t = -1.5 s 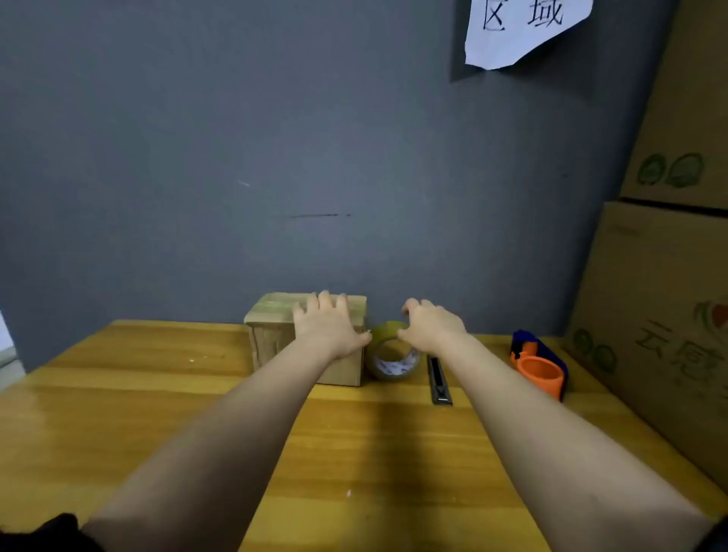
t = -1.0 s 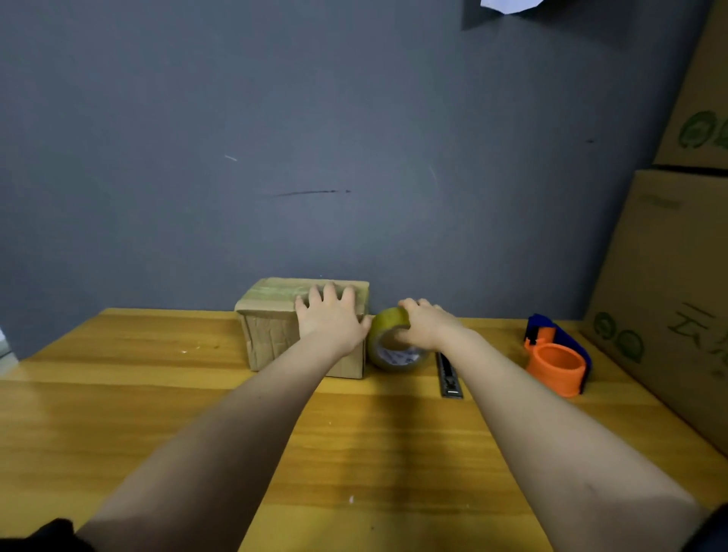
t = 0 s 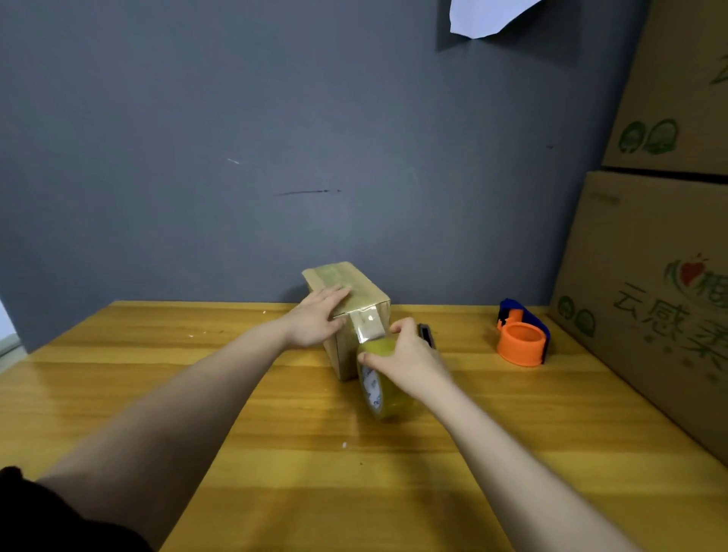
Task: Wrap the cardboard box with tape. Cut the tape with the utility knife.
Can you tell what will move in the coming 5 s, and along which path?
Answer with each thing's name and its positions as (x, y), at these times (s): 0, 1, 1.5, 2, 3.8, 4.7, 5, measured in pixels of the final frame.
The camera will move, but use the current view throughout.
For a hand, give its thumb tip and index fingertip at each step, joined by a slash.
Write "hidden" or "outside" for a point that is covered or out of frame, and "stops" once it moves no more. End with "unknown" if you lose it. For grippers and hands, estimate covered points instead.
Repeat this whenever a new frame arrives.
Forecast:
small cardboard box: (348, 318) (365, 320) stops
yellowish tape roll: (387, 378) (369, 388) stops
black and silver utility knife: (427, 339) (427, 339) (427, 339) (427, 339) (458, 351) (449, 379) (440, 384)
left hand: (345, 317)/(348, 285) (349, 301)/(364, 292) (348, 300)/(362, 288) (355, 297)/(363, 287) (456, 357)/(459, 354) (444, 391)/(453, 375) (437, 389)/(448, 374)
right hand: (356, 352)/(390, 329) (352, 362)/(375, 343) (354, 367)/(378, 343) (365, 367)/(392, 338) (453, 370)/(450, 367) (453, 392)/(442, 400) (443, 393)/(431, 401)

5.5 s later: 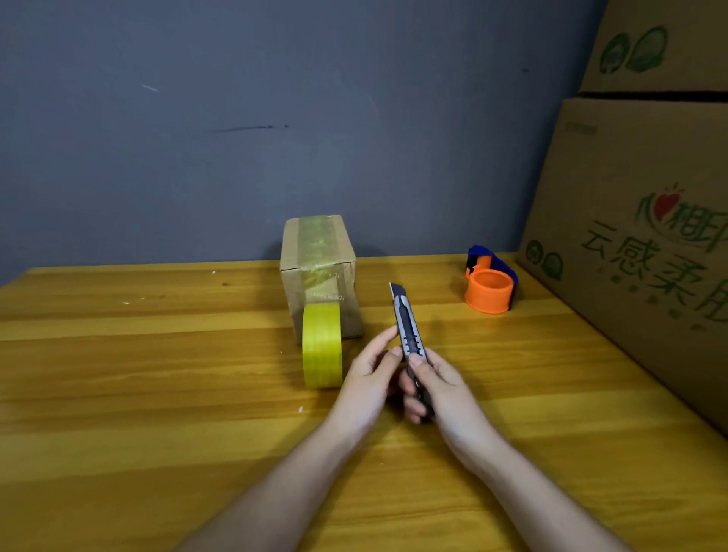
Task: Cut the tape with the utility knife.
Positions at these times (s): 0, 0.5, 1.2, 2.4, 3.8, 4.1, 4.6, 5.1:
yellowish tape roll: (322, 345) (322, 345) (322, 345) (323, 351) (321, 350) (320, 349) (321, 357) (373, 357)
black and silver utility knife: (412, 347) (425, 337) (388, 306) (361, 302) (370, 304) (382, 307) (403, 319) (449, 351)
left hand: (403, 347)/(408, 321) (412, 354)/(422, 325) (302, 301)/(279, 278) (329, 315)/(293, 255) (325, 314)/(293, 254) (327, 316)/(292, 255) (322, 327)/(283, 269) (392, 343)/(377, 305)
right hand: (407, 355)/(394, 357) (423, 338)/(413, 364) (389, 305)/(370, 322) (364, 305)/(370, 287) (381, 308)/(390, 295) (387, 308)/(392, 292) (402, 317)/(413, 303) (437, 372)/(451, 360)

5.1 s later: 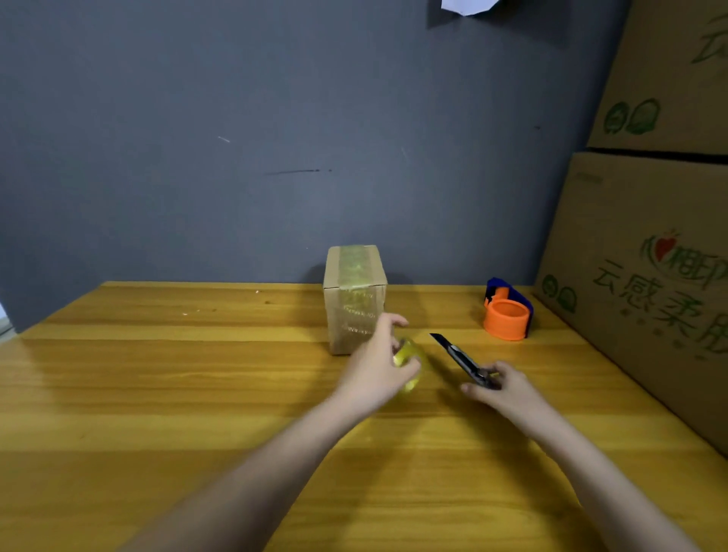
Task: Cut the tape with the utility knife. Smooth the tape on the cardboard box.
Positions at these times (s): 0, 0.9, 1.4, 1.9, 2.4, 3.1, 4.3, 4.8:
yellowish tape roll: (403, 365) (442, 374) stops
black and silver utility knife: (469, 364) (499, 388) (508, 403) stops
left hand: (419, 355)/(407, 322) (483, 375)/(482, 354) (424, 328)/(422, 320) (324, 293)/(343, 253) (331, 312)/(357, 270) (338, 310)/(360, 270) (340, 311)/(362, 280) (350, 285)/(360, 278)
right hand: (457, 386)/(470, 377) (492, 383)/(504, 376) (444, 301)/(440, 302) (370, 324)/(374, 311) (362, 326)/(367, 314) (367, 315)/(365, 317) (367, 318)/(375, 324) (368, 322)/(391, 326)

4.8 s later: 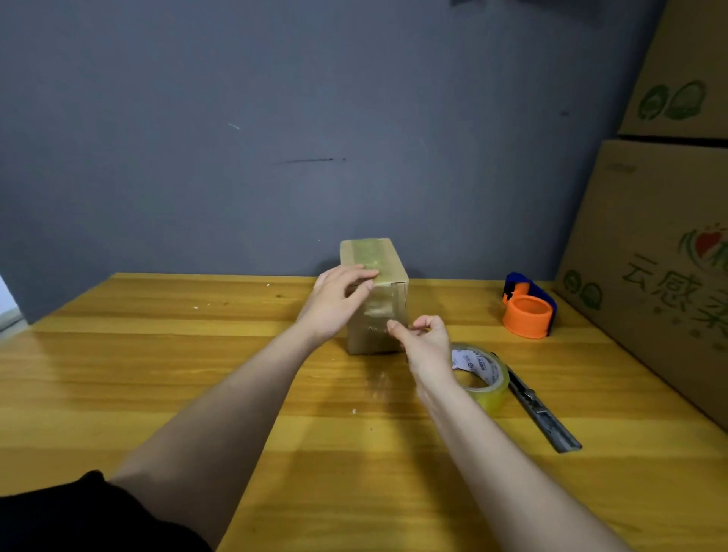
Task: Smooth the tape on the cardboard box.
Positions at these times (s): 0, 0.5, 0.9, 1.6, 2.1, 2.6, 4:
left hand: (368, 280)/(378, 272) (364, 273)/(380, 271) (365, 271)/(379, 269) (364, 274)/(381, 270) (367, 274)/(381, 269) (376, 287)/(382, 271) (378, 293)/(379, 275)
right hand: (386, 319)/(411, 324) (387, 324)/(395, 320) (388, 308)/(389, 308) (391, 310)/(389, 312) (390, 300)/(392, 316) (391, 298)/(392, 319) (381, 283)/(382, 265)

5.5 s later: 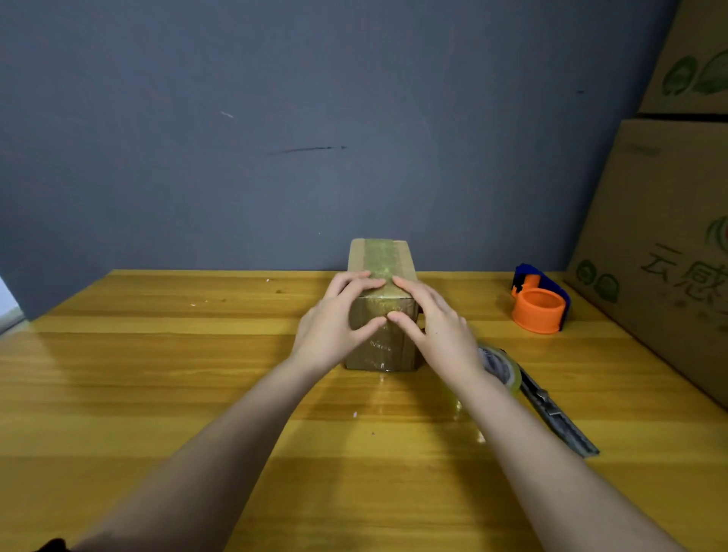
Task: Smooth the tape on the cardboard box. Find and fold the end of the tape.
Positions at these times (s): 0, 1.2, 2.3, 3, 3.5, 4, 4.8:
small cardboard box: (381, 304) (379, 304) (380, 304) (379, 304) (382, 304) (365, 311) (363, 309)
left hand: (387, 313)/(384, 278) (371, 328)/(383, 278) (371, 325)/(382, 277) (382, 299)/(385, 279) (383, 332)/(380, 277) (356, 336)/(364, 281) (446, 356)/(441, 338)
right hand: (389, 309)/(395, 275) (376, 330)/(398, 277) (372, 324)/(399, 276) (389, 299)/(395, 279) (385, 330)/(396, 276) (377, 337)/(379, 278) (462, 319)/(450, 308)

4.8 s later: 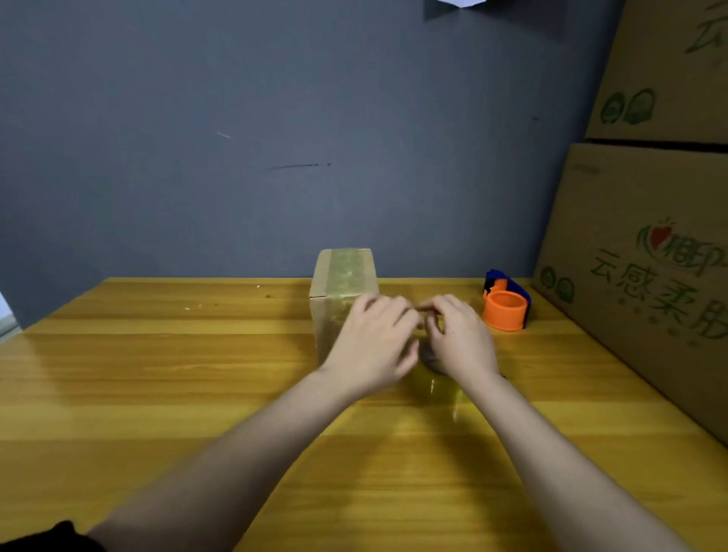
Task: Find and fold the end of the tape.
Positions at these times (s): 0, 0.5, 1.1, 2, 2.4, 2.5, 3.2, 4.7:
yellowish tape roll: (448, 359) (446, 357) (425, 346) (422, 347) (424, 347) (424, 347) (427, 348) (421, 352)
left hand: (414, 342)/(410, 328) (460, 369)/(453, 353) (426, 344)/(437, 329) (413, 341)/(436, 335) (413, 351)/(436, 338) (413, 350)/(437, 339) (423, 353)/(439, 339) (435, 378)/(427, 352)
right hand: (430, 313)/(420, 304) (465, 331)/(466, 318) (424, 351)/(439, 310) (415, 361)/(442, 307) (417, 363)/(443, 308) (416, 362)/(442, 307) (421, 360)/(444, 308) (420, 353)/(423, 315)

